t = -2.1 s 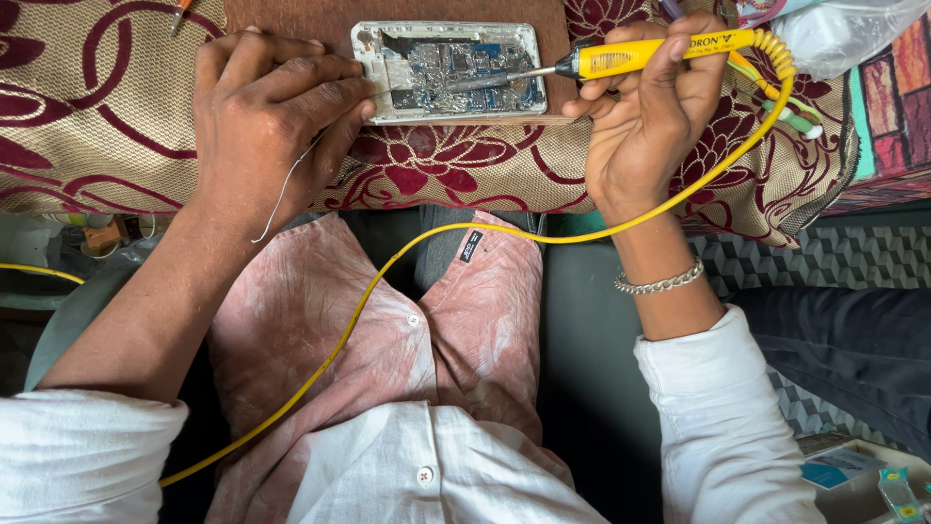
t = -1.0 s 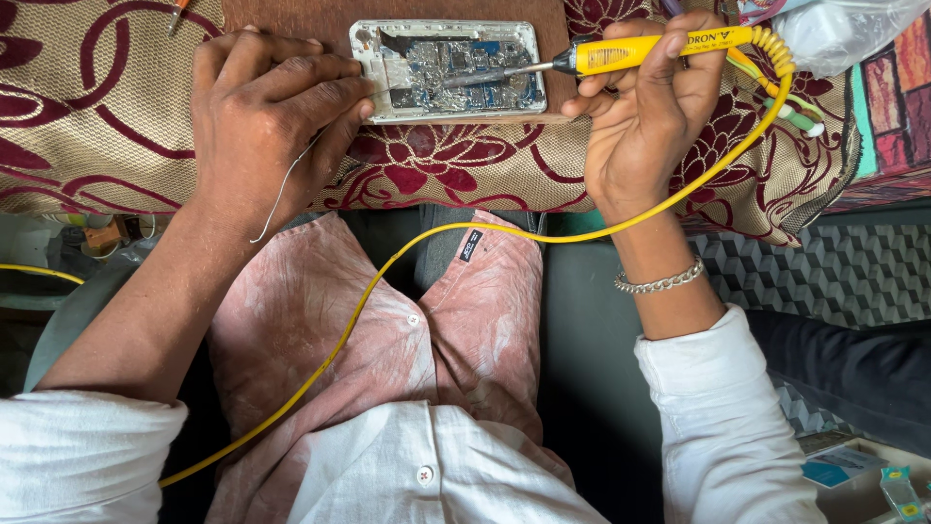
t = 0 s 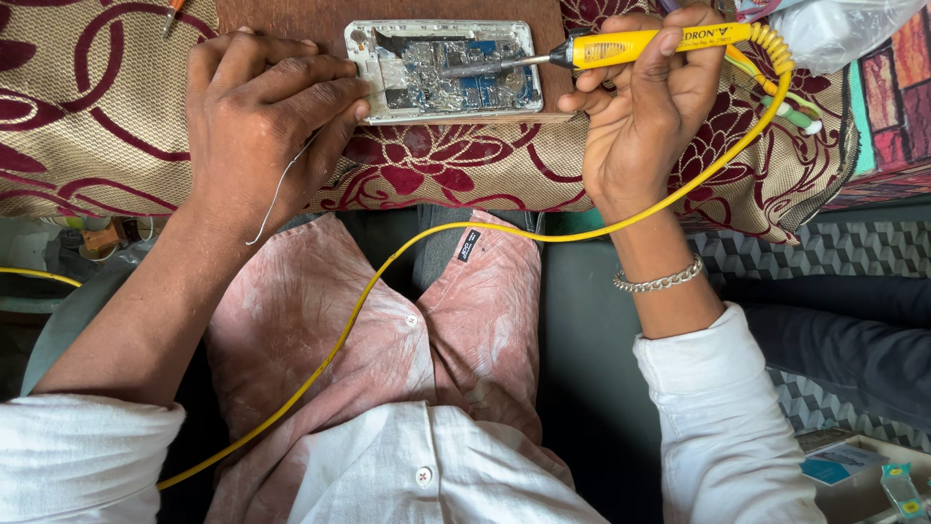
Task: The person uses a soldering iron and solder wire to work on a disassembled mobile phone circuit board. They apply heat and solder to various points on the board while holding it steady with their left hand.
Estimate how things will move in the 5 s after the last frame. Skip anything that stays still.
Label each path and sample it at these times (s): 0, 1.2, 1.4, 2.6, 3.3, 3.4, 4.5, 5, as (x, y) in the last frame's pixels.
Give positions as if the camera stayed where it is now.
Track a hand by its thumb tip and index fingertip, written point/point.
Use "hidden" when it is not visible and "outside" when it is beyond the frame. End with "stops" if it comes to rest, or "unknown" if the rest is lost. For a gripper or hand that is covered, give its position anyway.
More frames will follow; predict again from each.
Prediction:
left hand: (350, 113)/(352, 94) (349, 111)/(350, 90) (353, 109)/(350, 88) (361, 103)/(356, 82) stops
right hand: (674, 37)/(663, 32) (679, 30)/(667, 17) (674, 29)/(653, 21) (667, 34)/(641, 36) (657, 32)/(635, 47) (655, 31)/(634, 45) (681, 33)/(650, 33) (680, 36)/(649, 36)

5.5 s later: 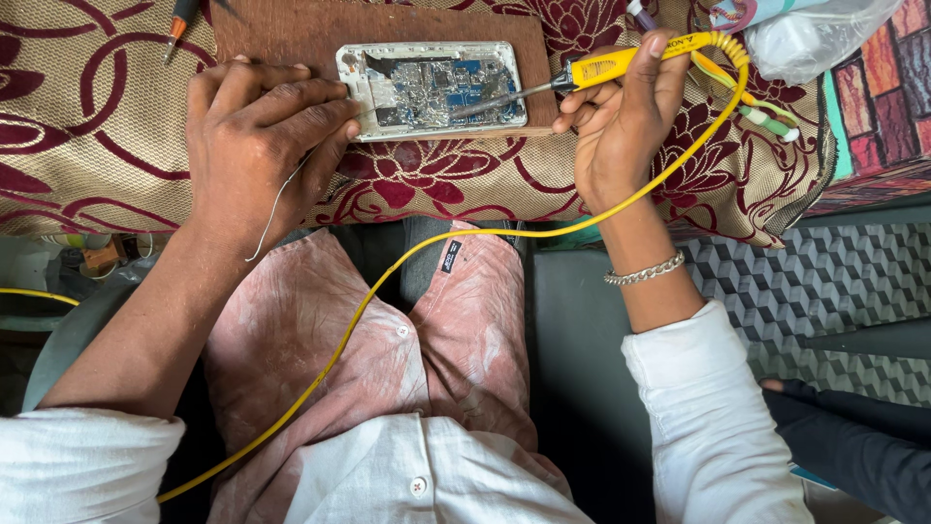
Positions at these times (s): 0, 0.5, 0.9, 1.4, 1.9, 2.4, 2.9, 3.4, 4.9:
yellow soldering iron: (598, 68) (599, 67) (597, 70) (587, 72) (583, 68) (578, 67) (580, 65) (586, 73) (576, 71)
right hand: (665, 45)/(639, 45) (665, 45)/(650, 42) (660, 52)/(649, 43) (645, 55)/(642, 45) (639, 55)/(638, 43) (635, 59)/(639, 45) (641, 62)/(646, 41) (654, 62)/(649, 39) (639, 68)/(642, 44)

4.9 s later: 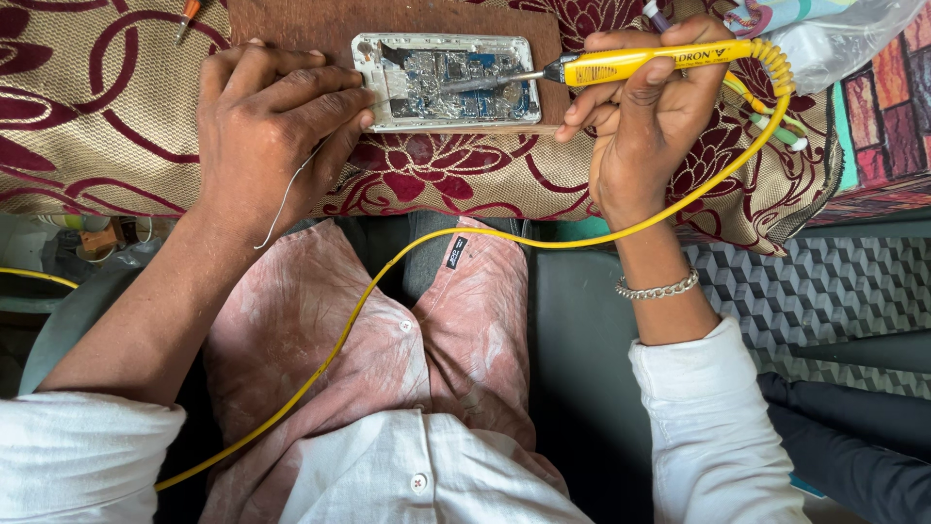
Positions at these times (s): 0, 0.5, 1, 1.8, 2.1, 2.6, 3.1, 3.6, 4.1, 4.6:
right hand: (666, 69)/(668, 44) (666, 67)/(668, 42) (666, 66)/(668, 44) (677, 62)/(672, 43) (689, 60)/(679, 42) (686, 60)/(678, 43) (677, 63)/(671, 43) (663, 65)/(663, 50) (659, 61)/(664, 48) (688, 56)/(678, 39)

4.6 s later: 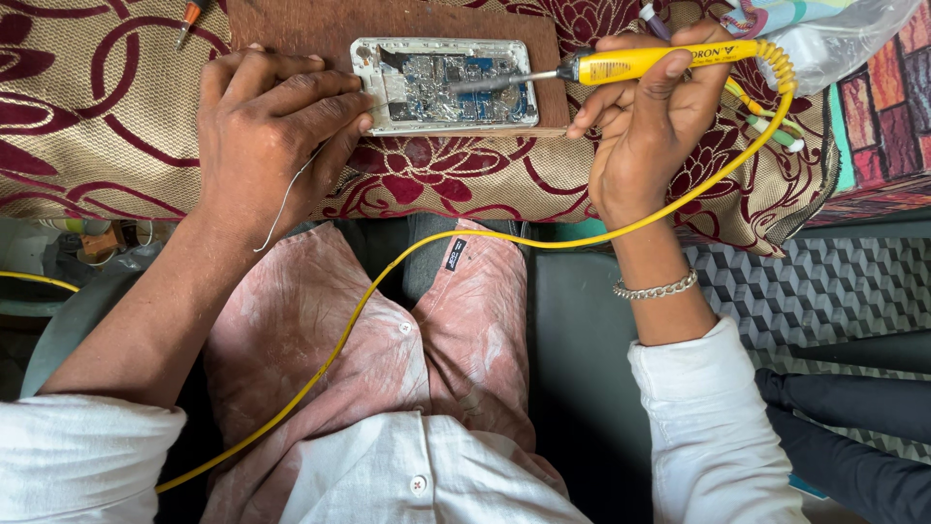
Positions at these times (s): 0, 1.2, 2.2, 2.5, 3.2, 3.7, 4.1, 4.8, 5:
right hand: (684, 59)/(674, 42) (674, 65)/(665, 50) (667, 66)/(658, 51) stops

